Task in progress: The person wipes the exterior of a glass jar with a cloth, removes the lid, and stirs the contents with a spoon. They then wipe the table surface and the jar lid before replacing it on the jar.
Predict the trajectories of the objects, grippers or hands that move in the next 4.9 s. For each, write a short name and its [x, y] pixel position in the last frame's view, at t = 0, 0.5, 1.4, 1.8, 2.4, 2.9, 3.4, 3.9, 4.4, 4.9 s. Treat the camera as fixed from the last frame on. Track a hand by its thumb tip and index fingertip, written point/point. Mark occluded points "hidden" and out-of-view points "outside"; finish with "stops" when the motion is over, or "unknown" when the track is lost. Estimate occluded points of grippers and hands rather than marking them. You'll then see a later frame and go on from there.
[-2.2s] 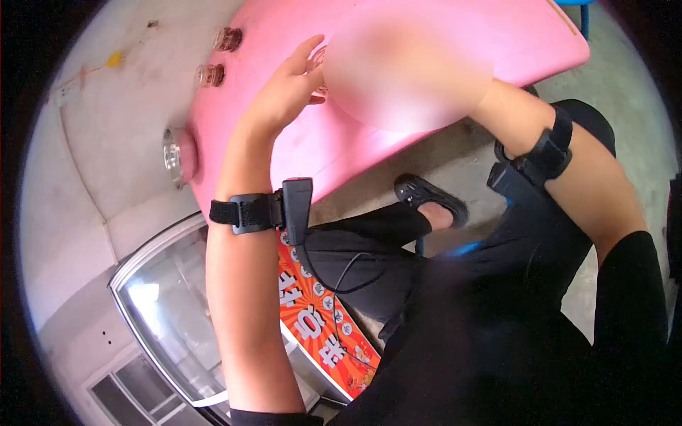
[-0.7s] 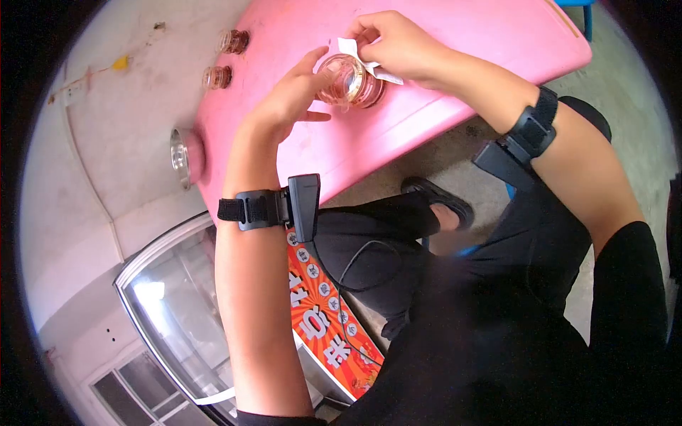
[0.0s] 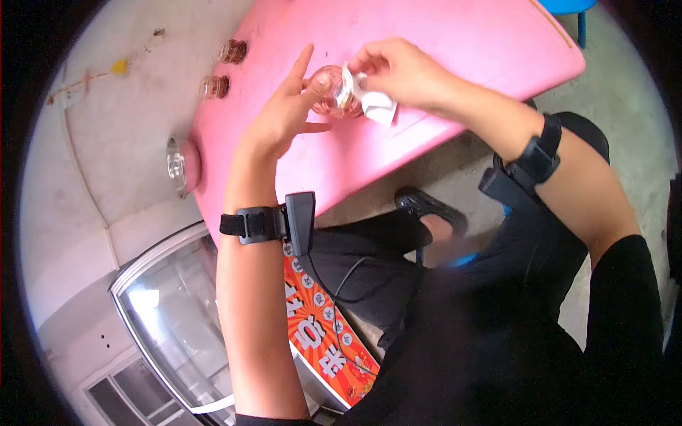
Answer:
glass jar with light reddish contents: [337, 93] [342, 94] [356, 85] [353, 82] [345, 78] [342, 75] [341, 76] [353, 68] [347, 66] [348, 64]
white wiping tissue: [368, 99] [351, 70] [373, 70] [386, 77] [381, 74] [366, 62] [348, 50] [347, 35] [367, 55] [377, 66]
left hand: [327, 72]/[314, 54] [329, 76]/[325, 61] [337, 64]/[342, 64] [336, 62]/[335, 67] [331, 56]/[331, 69] [326, 55]/[303, 49] [324, 59]/[309, 46] [330, 48]/[328, 59] [324, 44]/[325, 48] [328, 44]/[327, 55]
right hand: [361, 84]/[353, 76] [357, 70]/[345, 64] [372, 61]/[358, 50] [388, 75]/[368, 62] [385, 72]/[364, 60] [369, 52]/[350, 41] [351, 46]/[341, 42] [354, 28]/[343, 26] [363, 44]/[356, 38] [376, 50]/[371, 44]

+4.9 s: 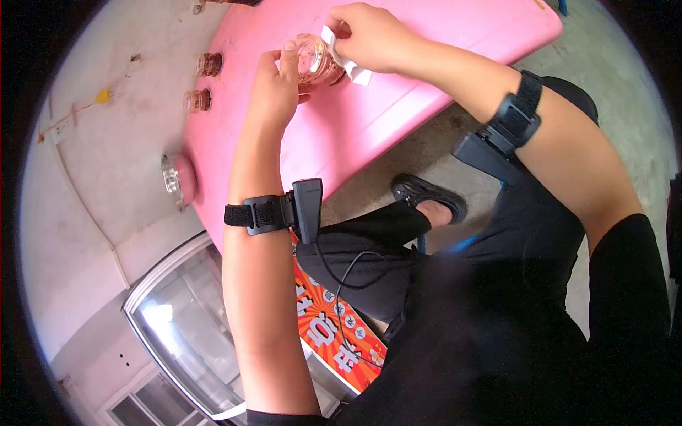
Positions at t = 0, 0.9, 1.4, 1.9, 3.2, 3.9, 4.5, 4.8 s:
glass jar with light reddish contents: [317, 61] [310, 63] [313, 65] [313, 65] [308, 60] [309, 55] [294, 60] [294, 57]
white wiping tissue: [344, 58] [338, 58] [316, 38] [316, 39] [321, 46] [338, 57] [323, 23] [320, 10]
left hand: [292, 44]/[295, 55] [286, 48]/[268, 53] [281, 50]/[281, 54] [287, 53]/[283, 59] [279, 48]/[258, 52] [281, 44]/[271, 49] [250, 62]/[250, 71] [291, 76]/[275, 56]
right hand: [340, 42]/[336, 37] [329, 44]/[329, 45] [318, 33]/[310, 27] [318, 33]/[308, 28] [319, 37]/[317, 38] [332, 45]/[326, 50] [326, 14]/[311, 6] outside

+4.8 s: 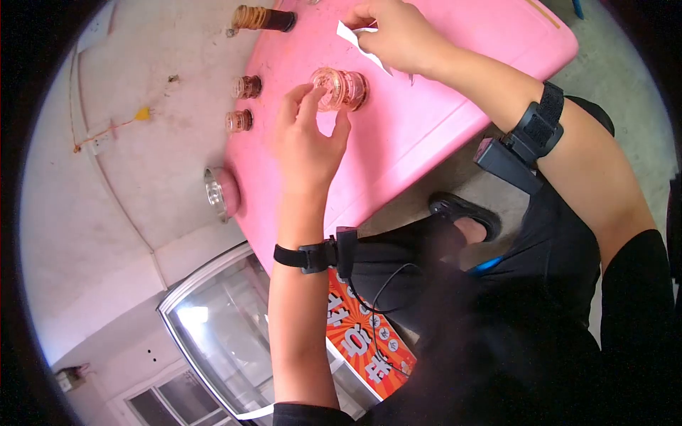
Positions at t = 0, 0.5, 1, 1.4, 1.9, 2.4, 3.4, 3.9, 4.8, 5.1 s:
glass jar with light reddish contents: [340, 91] [314, 53] [297, 34] [289, 32] stops
glass jar with dark red contents: [248, 87] [248, 87] [248, 87] [248, 87] [248, 83] [247, 84] [336, 111] [335, 111] [338, 116] [342, 119]
white wiping tissue: [360, 44] [371, 23] [366, 18] [359, 25] [353, 29] [349, 29] [345, 88] [332, 84] [348, 99] [328, 91]
left hand: [339, 110]/[322, 91] [306, 75]/[301, 49] [283, 48]/[271, 31] [238, 100]/[224, 84] [242, 98]/[230, 81] [239, 98]/[229, 81] [311, 148]/[320, 113] [319, 119]/[316, 89] [327, 114]/[313, 88] [330, 113]/[316, 96]
right hand: [359, 29]/[352, 26] [378, 10]/[362, 7] [376, 15]/[361, 8] [367, 23]/[354, 17] [358, 26]/[348, 24] [355, 27]/[342, 21] [351, 88]/[341, 87] [342, 81]/[327, 83] [353, 94]/[342, 91] [335, 89]/[327, 85]

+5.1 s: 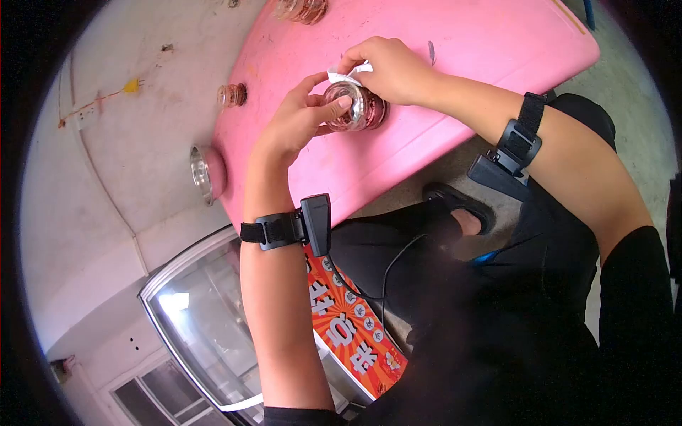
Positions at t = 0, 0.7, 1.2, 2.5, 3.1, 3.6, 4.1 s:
glass jar with dark red contents: [355, 106] [362, 108] [363, 108] [340, 96] [345, 109] [341, 107] [338, 98]
white wiping tissue: [346, 76] [359, 78] [354, 76] [377, 102] [368, 92] [354, 90] [363, 98]
left hand: [350, 99]/[330, 79] [355, 93]/[353, 93] [352, 92]/[355, 97] [335, 81]/[332, 93] [335, 97]/[332, 93] [327, 93]/[318, 87] [329, 78]/[320, 77]
right hand: [355, 75]/[346, 69] [369, 79]/[357, 74] [362, 78]/[351, 73] [376, 89]/[364, 85] [372, 81]/[355, 77] [355, 84]/[345, 77] [359, 85]/[354, 83]

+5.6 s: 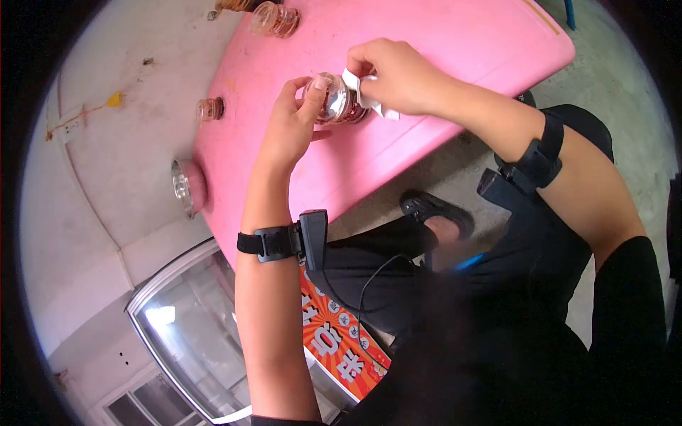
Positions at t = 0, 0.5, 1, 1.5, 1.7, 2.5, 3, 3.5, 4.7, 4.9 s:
glass jar with dark red contents: [338, 100] [336, 95] [332, 91] [337, 92] [337, 90] [345, 101] [347, 92] [324, 102] [340, 106] [339, 104]
white wiping tissue: [365, 95] [366, 95] [363, 94] [352, 70] [362, 77] [370, 92] [370, 77] [347, 93] [330, 74] [361, 95]
left hand: [320, 78]/[317, 81] [321, 70]/[319, 78] [322, 67]/[313, 82] [326, 73]/[298, 77] [329, 71]/[291, 64] [335, 81]/[311, 72] [327, 68]/[309, 80] [309, 82]/[285, 90] [317, 87]/[303, 88] [315, 83]/[310, 86]
right hand: [366, 83]/[358, 79] [363, 81]/[356, 74] [361, 80]/[356, 75] [351, 59]/[343, 55] [360, 67]/[347, 62] [368, 76]/[361, 72] [368, 74]/[362, 69] [343, 86]/[336, 76] [340, 77]/[333, 76] [365, 86]/[351, 86]

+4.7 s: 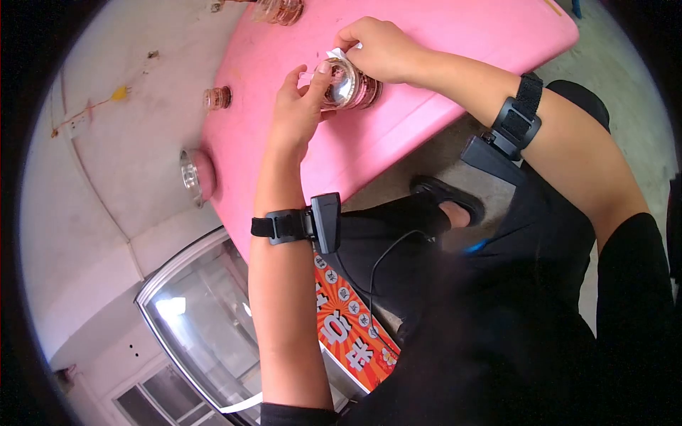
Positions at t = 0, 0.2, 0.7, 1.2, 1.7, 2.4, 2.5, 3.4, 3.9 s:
glass jar with dark red contents: [350, 84] [349, 83] [354, 80] [360, 75] [361, 78] [350, 72] [348, 72] [342, 74] [341, 69]
white wiping tissue: [339, 53] [371, 72] [343, 49] [342, 42] [355, 51] [343, 42] [365, 60] [361, 58] [372, 70]
left hand: [326, 65]/[312, 68] [325, 62]/[319, 66] [333, 61]/[307, 70] [343, 55]/[310, 66] [334, 56]/[328, 48] [344, 70]/[327, 60] [346, 67]/[326, 62] [334, 52]/[308, 76] [322, 42]/[310, 56]
right hand: [349, 56]/[342, 55] [374, 62]/[360, 63] [357, 49]/[345, 51] [358, 41]/[341, 43] [353, 47]/[341, 44] [348, 43]/[338, 38] [360, 52]/[351, 49] [358, 48]/[346, 45] [370, 57]/[357, 50]

